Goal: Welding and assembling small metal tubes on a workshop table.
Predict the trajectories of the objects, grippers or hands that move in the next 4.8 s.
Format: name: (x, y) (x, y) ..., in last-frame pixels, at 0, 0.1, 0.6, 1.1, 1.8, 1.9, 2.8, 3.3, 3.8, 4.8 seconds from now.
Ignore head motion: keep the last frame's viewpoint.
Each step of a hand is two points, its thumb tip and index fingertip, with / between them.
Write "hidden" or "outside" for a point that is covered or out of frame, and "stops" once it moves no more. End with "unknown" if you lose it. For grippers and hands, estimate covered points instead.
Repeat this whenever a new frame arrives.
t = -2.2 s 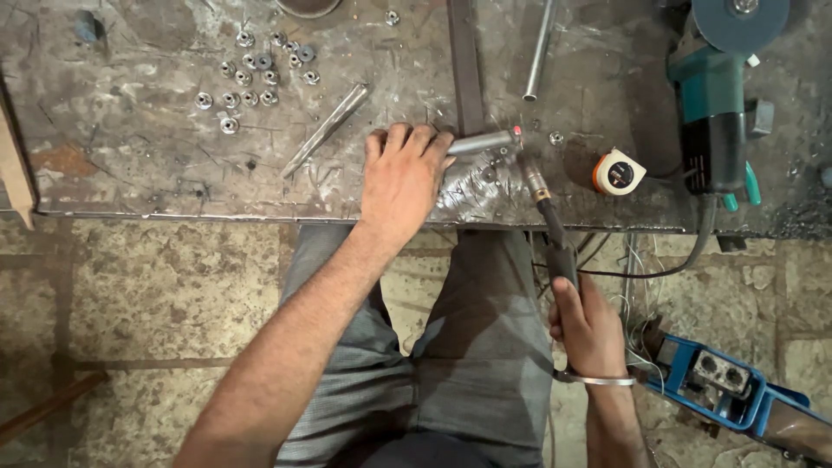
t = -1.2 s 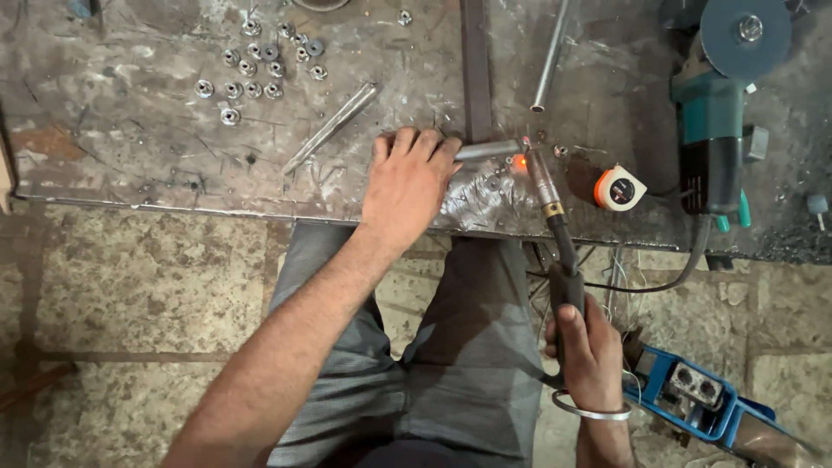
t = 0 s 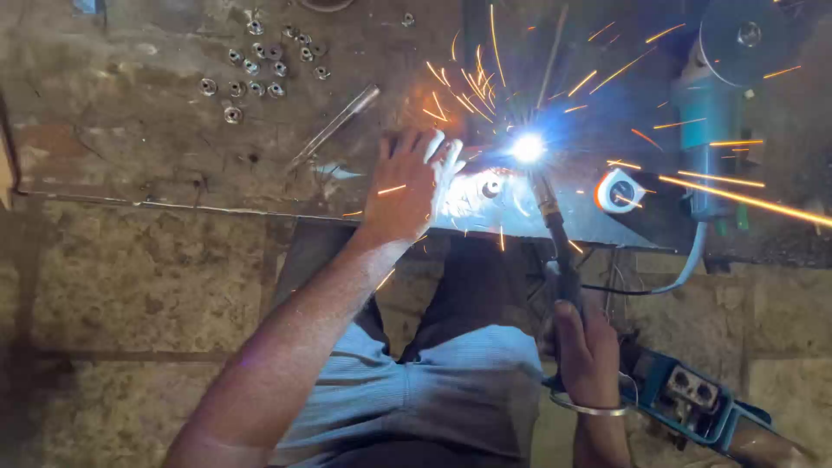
left hand: (452, 174)/(454, 139) (446, 177)/(456, 140) (432, 179)/(451, 140) (437, 173)/(451, 139) (453, 170)/(451, 135) (449, 167)/(448, 138) stops
right hand: (563, 304)/(556, 310) (562, 305)/(557, 301) (563, 298)/(551, 303) (559, 295)/(549, 304) (575, 295)/(560, 293) (574, 295)/(560, 296) (580, 296)/(565, 307) (578, 296)/(564, 304) (566, 286)/(558, 286) (564, 286)/(557, 294)

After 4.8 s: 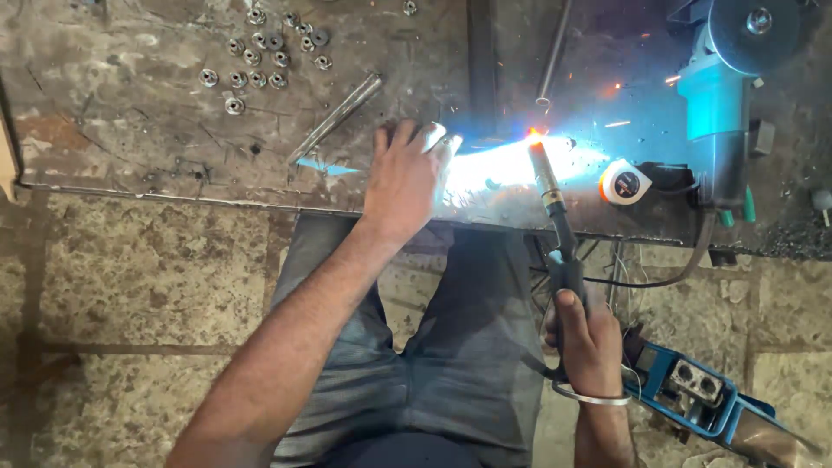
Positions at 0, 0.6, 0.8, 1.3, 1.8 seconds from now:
steel tube with welded nut: (478, 144) (471, 146) (473, 131) (460, 98) (465, 118)
welding torch: (566, 264) (607, 315) (669, 365) (694, 316) (700, 316)
left hand: (448, 165)/(456, 134) (455, 163)/(449, 136) (457, 152)/(451, 125) (451, 139)/(440, 109) (456, 153)/(446, 119)
right hand: (565, 288)/(557, 296) (610, 337)/(593, 318) (673, 383)/(640, 361) (713, 325)/(669, 315) (727, 327)/(680, 312)

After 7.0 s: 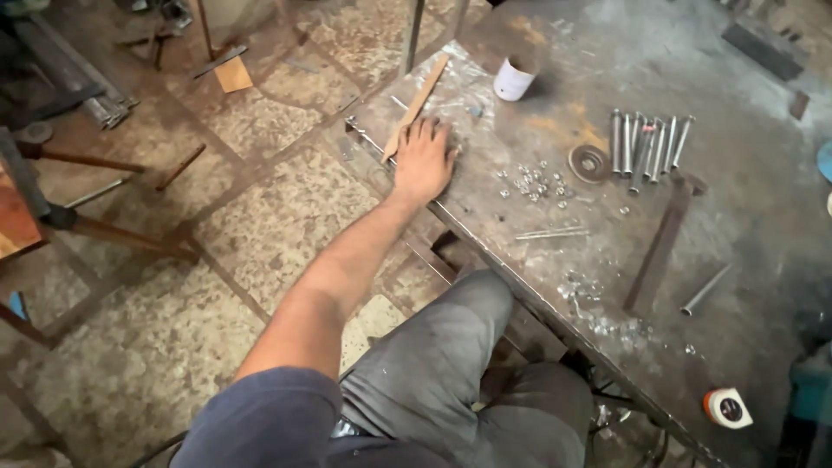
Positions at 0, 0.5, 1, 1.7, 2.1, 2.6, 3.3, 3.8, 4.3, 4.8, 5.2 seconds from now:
bundle of steel tubes: hidden hidden outside outside outside (469, 6) outside (642, 132) (626, 255) (658, 272) (624, 302)
left hand: (455, 154)/(447, 124) (430, 123)/(408, 95) (438, 112)/(423, 138) (408, 129)/(401, 161) (413, 120)/(408, 152) (409, 120)/(404, 151) (415, 115)/(408, 148) (427, 15)/(411, 43) (656, 251)/(657, 240) (677, 300)/(687, 243) (630, 339)/(634, 253)

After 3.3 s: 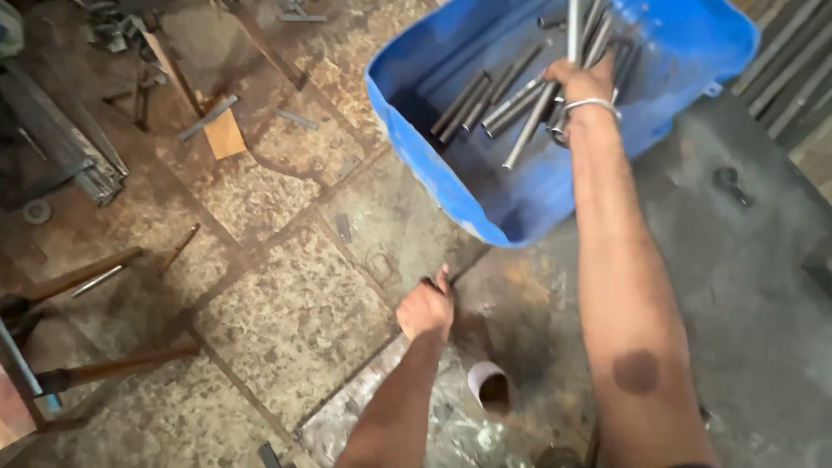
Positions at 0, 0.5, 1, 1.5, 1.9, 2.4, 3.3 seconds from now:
bundle of steel tubes: (569, 75) outside outside outside outside outside outside
left hand: (444, 268)/(432, 292) (470, 187)/(447, 194) outside outside outside outside outside
right hand: (551, 71)/(582, 41) outside outside outside outside outside outside

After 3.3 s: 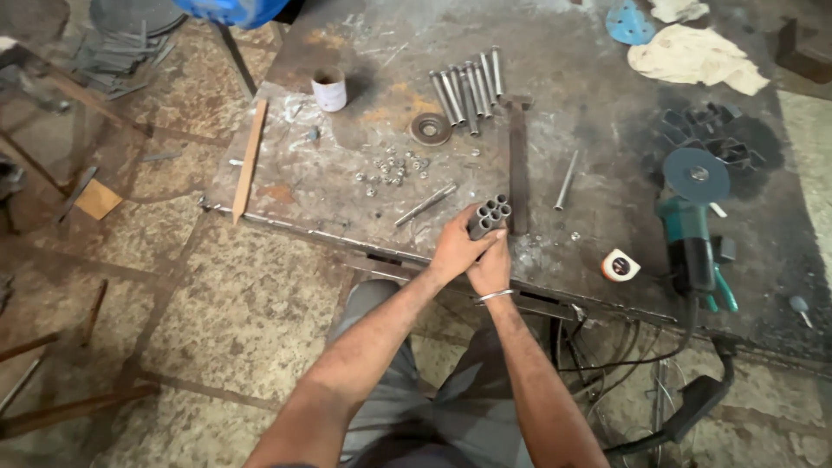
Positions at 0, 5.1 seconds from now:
bundle of steel tubes: (489, 221) (263, 205)
left hand: (502, 234)/(489, 204) (310, 231)/(298, 228)

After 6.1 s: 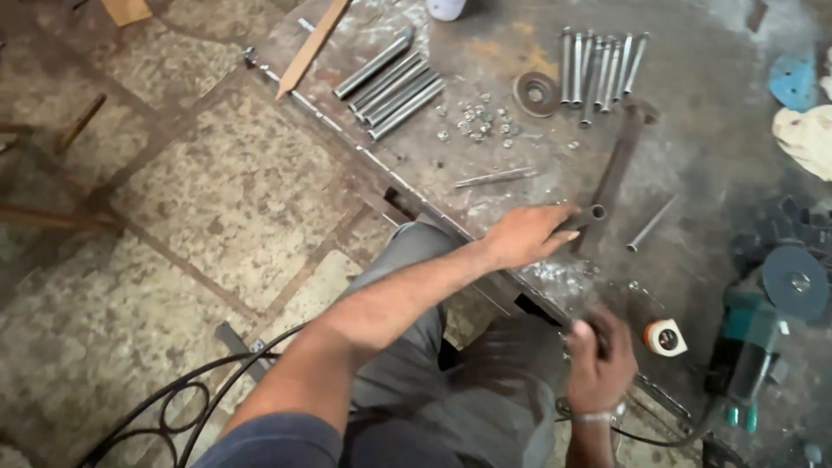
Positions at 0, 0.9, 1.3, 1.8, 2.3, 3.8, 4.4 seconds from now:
open steel tube: (575, 222) (566, 215) (549, 214) (576, 235) (590, 235) (594, 236) (599, 226)
small metal nut: hidden hidden hidden (550, 403) (651, 280) (628, 228) (627, 226)
left hand: (577, 233)/(574, 204) (558, 233)/(553, 206) (561, 229)/(546, 215) (589, 250)/(578, 229) (588, 249)/(580, 226) (591, 250)/(584, 228) (608, 229)/(620, 217)
right hand: (580, 326)/(589, 313) (449, 139)/(461, 132) (490, 319)/(497, 315) (547, 404)/(557, 390) (638, 290)/(663, 270) (620, 238)/(636, 220) (621, 234)/(630, 220)

